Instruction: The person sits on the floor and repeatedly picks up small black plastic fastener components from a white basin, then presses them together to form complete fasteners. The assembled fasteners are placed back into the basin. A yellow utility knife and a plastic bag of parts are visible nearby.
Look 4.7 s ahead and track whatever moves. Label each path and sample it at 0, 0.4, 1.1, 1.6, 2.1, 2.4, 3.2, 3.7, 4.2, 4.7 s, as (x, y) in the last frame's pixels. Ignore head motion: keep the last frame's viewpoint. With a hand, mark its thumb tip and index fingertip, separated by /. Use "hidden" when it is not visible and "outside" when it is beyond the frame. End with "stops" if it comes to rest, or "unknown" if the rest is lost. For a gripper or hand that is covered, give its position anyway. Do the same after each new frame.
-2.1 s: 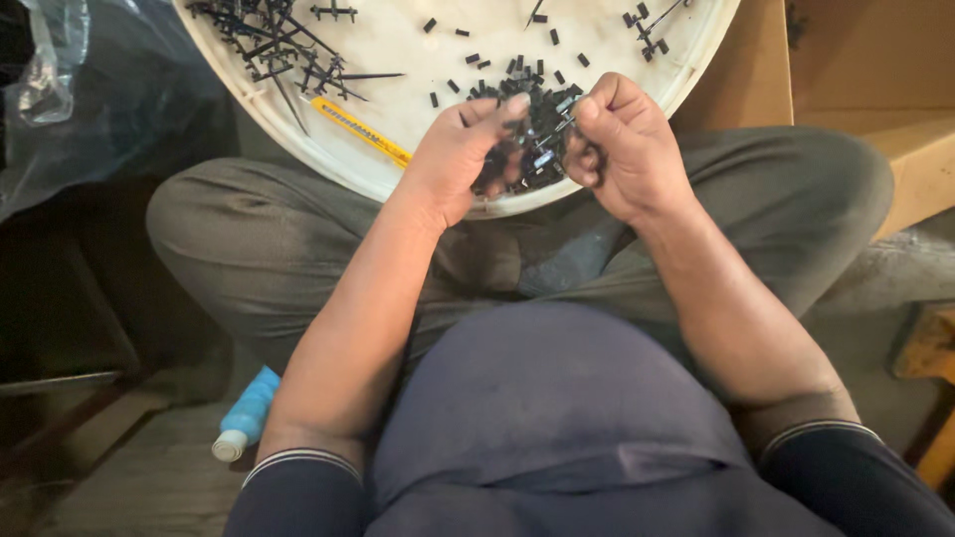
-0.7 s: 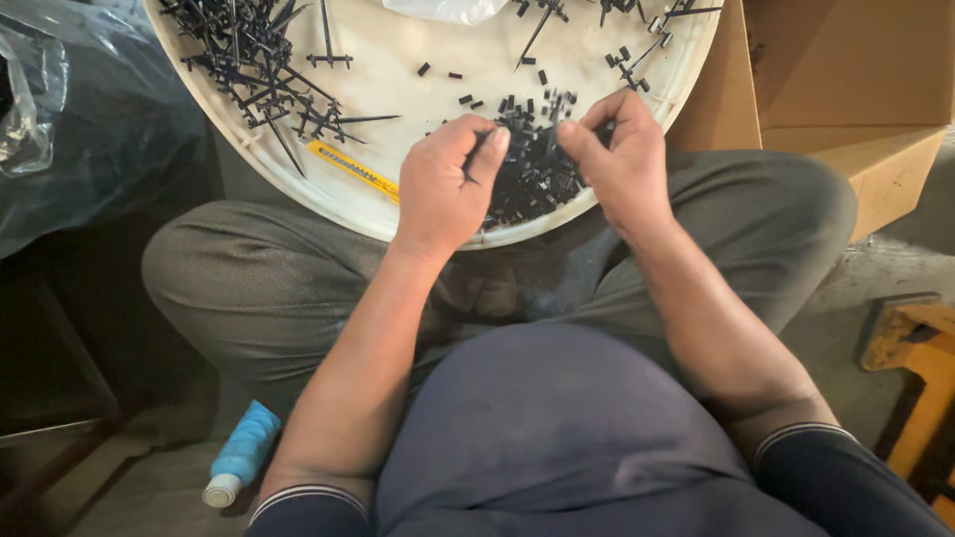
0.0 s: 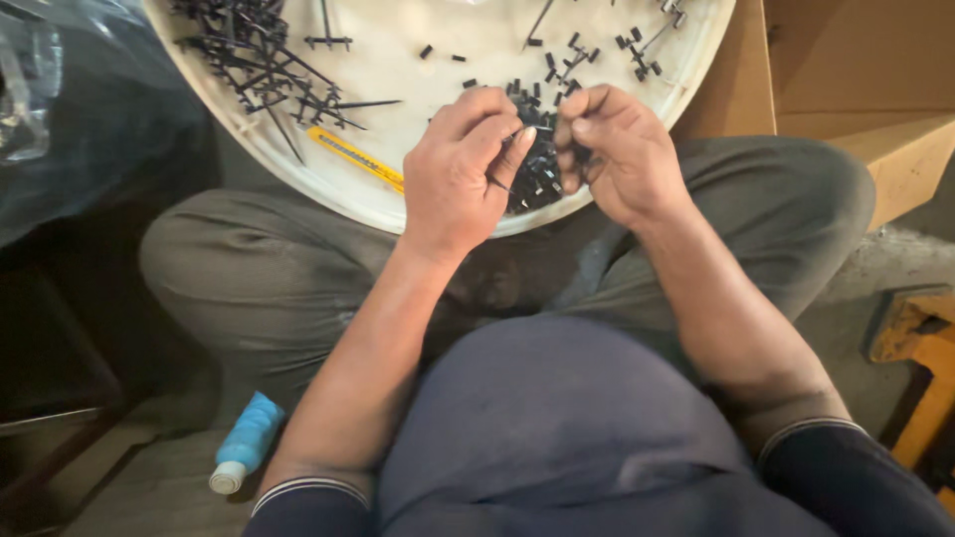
black plastic sprue with small parts: (534, 131) (534, 143) (490, 126) (545, 147) (533, 143) (536, 151) (182, 12) (282, 29) (380, 46) (380, 46)
black plastic sprue with small parts: (571, 64) (571, 64) (571, 64) (571, 64) (571, 64) (571, 64) (571, 64) (571, 64) (579, 69) (574, 124)
left hand: (533, 131)/(517, 124) (531, 137)/(514, 141) (508, 117)/(500, 147) (545, 146)/(527, 150) (537, 136)/(518, 133) (541, 152)/(522, 150) outside (398, 32)/outside (572, 57)/(557, 56) (583, 140)/(567, 137)
right hand: (589, 117)/(578, 115) (538, 158)/(556, 157) (600, 121)/(602, 127) (548, 148)/(556, 148) (567, 135)/(555, 140) (532, 165)/(539, 166) (632, 109)/(621, 115) (677, 34)/(664, 49) (649, 35)/(626, 49) (559, 118)/(569, 133)

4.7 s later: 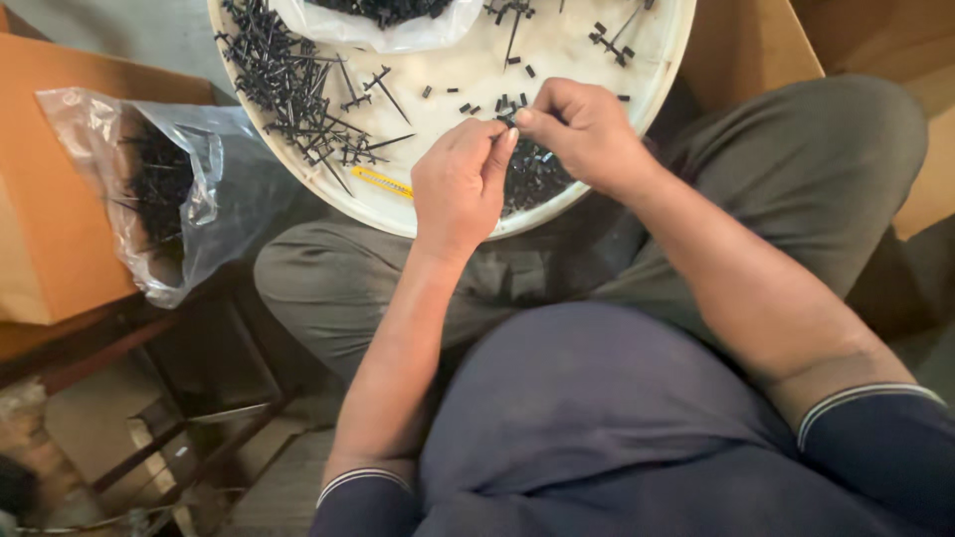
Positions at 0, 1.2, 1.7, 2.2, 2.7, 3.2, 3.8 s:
black plastic sprue with small parts: (510, 121) (459, 124) (503, 136) (506, 134) (446, 136) hidden hidden
black plastic sprue with small parts: (513, 25) (513, 25) (513, 25) (513, 25) (513, 25) (496, 48) (524, 124)
left hand: (513, 131)/(503, 131) (460, 120)/(468, 132) (499, 128)/(482, 140) (505, 127)/(487, 136) (440, 102)/(444, 120) (502, 65)/(482, 59) (524, 139)/(508, 137)
right hand: (519, 119)/(535, 129) (543, 119)/(542, 123) (519, 141)/(517, 138) (524, 130)/(523, 141) (517, 140)/(527, 144) (539, 96)/(536, 116) (526, 116)/(530, 120)

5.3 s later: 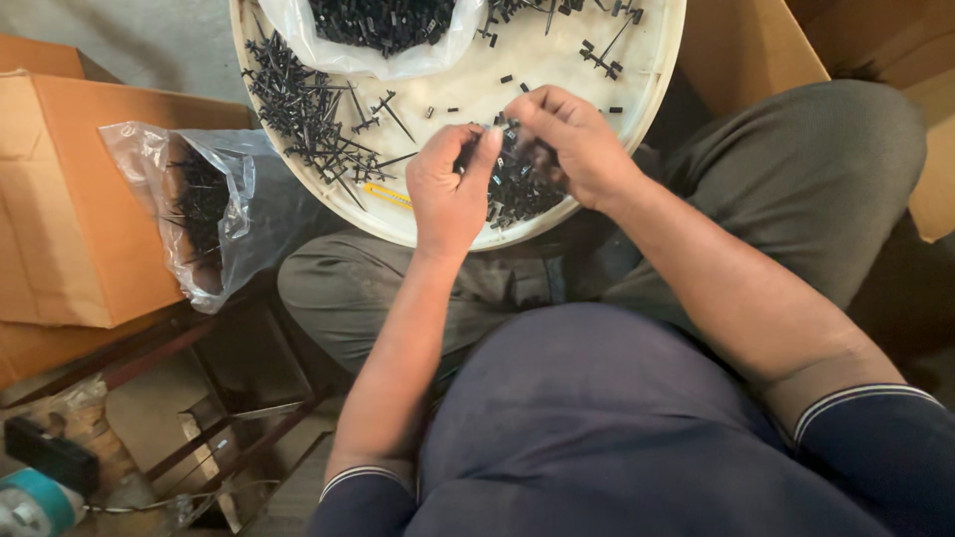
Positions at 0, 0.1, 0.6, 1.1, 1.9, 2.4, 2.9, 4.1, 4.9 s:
black plastic sprue with small parts: (494, 131) (492, 128) (499, 139) (456, 138) hidden hidden hidden hidden hidden
black plastic sprue with small parts: (610, 46) (610, 46) (610, 46) (610, 46) (610, 46) (610, 46) (610, 46) (630, 37) (466, 239)
left hand: (498, 132)/(488, 137) (490, 125)/(477, 131) (498, 129)/(486, 134) (451, 108)/(453, 134) (493, 135)/(489, 133) (496, 136)/(487, 138) (494, 132)/(481, 127) (430, 159)/(437, 177) (486, 208)/(488, 209)
right hand: (524, 109)/(520, 123) (526, 108)/(522, 120) (498, 150)/(511, 164) (502, 150)/(520, 151) (533, 100)/(512, 116) (512, 135)/(519, 141) (524, 131)/(521, 139) (635, 59)/(672, 34) (526, 217)/(524, 193)

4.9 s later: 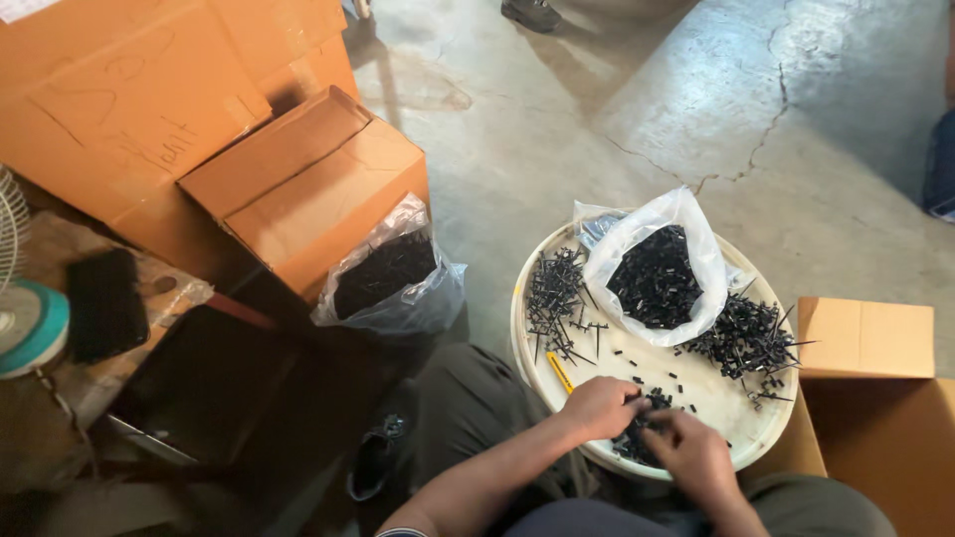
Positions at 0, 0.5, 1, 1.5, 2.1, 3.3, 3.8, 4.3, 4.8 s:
black plastic sprue with small parts: (646, 413) (680, 405) (687, 413) (644, 380) (661, 379) (654, 387) (604, 367) hidden hidden
black plastic sprue with small parts: hidden hidden hidden hidden hidden hidden (770, 364) (752, 375) (676, 379)
left hand: (646, 407)/(632, 408) (676, 418)/(666, 414) (677, 410)/(669, 408) (633, 374)/(621, 393) (659, 374)/(636, 384) (652, 385)/(639, 384) (593, 352)/(592, 352) (613, 356)/(607, 369) (667, 391)/(673, 382)
right hand: (650, 432)/(656, 418) (683, 406)/(681, 418) (656, 413)/(655, 426) (675, 406)/(672, 411) (659, 402)/(664, 401) (642, 399)/(644, 407) (689, 399)/(687, 385) (753, 378)/(758, 377) (680, 392)/(687, 385)

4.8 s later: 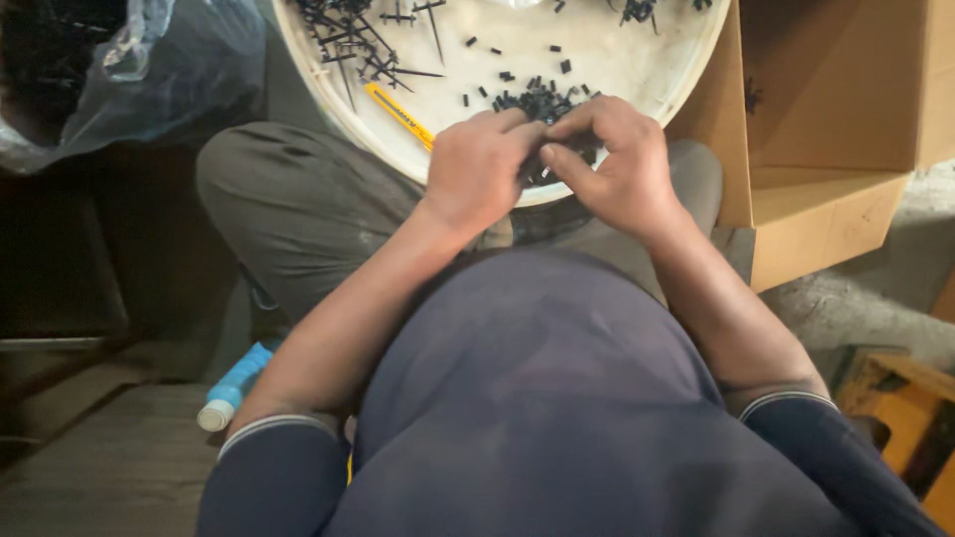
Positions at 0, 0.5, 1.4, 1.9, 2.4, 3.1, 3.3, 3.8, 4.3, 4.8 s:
black plastic sprue with small parts: (543, 139) (553, 142) (500, 121) (540, 142) (542, 152) (525, 159) (500, 161) outside (315, 8) hidden
left hand: (537, 154)/(545, 136) (553, 153)/(543, 141) (511, 115)/(507, 138) (539, 137)/(515, 146) (544, 143)/(520, 150) (514, 139)/(496, 155) (492, 134)/(490, 152) outside/(338, 1) (342, 4)/outside (375, 101)/(352, 81)
right hand: (556, 150)/(567, 132) (561, 131)/(565, 137) (574, 119)/(577, 119) (547, 143)/(549, 143) (568, 127)/(559, 145) (524, 169)/(531, 168) (520, 176)/(534, 176) (595, 145)/(592, 134) (589, 82)/(599, 45) (595, 72)/(603, 61)

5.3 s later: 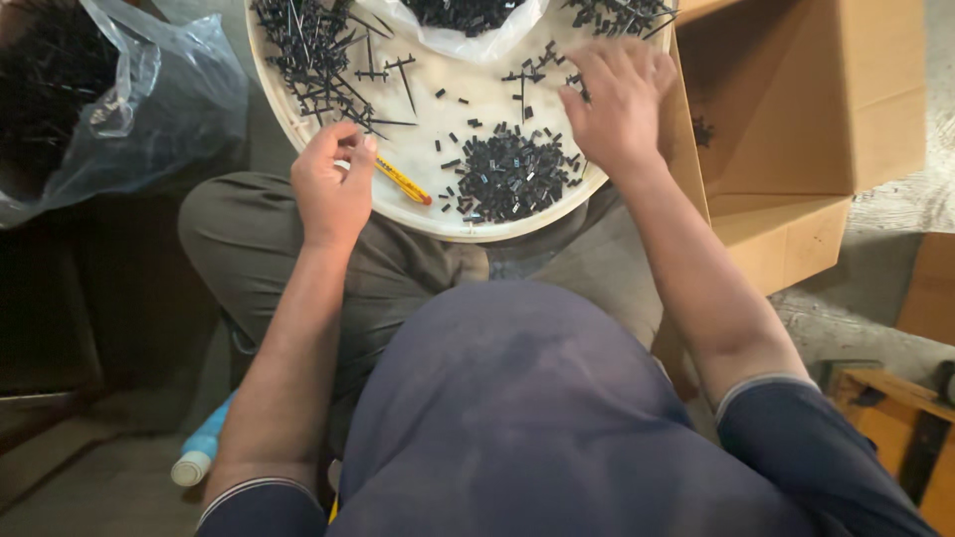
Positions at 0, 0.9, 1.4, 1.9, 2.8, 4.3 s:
black plastic sprue with small parts: hidden hidden (511, 126) (511, 144) (503, 151) (502, 169)
left hand: (371, 140)/(361, 132) (398, 146)/(379, 125) (507, 143)/(503, 119) (504, 155)/(496, 151) (510, 154)/(503, 144) (504, 162)/(488, 169)
right hand: (572, 94)/(573, 71) (556, 78)/(558, 40) (490, 205)/(505, 137) (531, 153)/(530, 120) (533, 150)/(522, 154) (529, 160)/(522, 169)

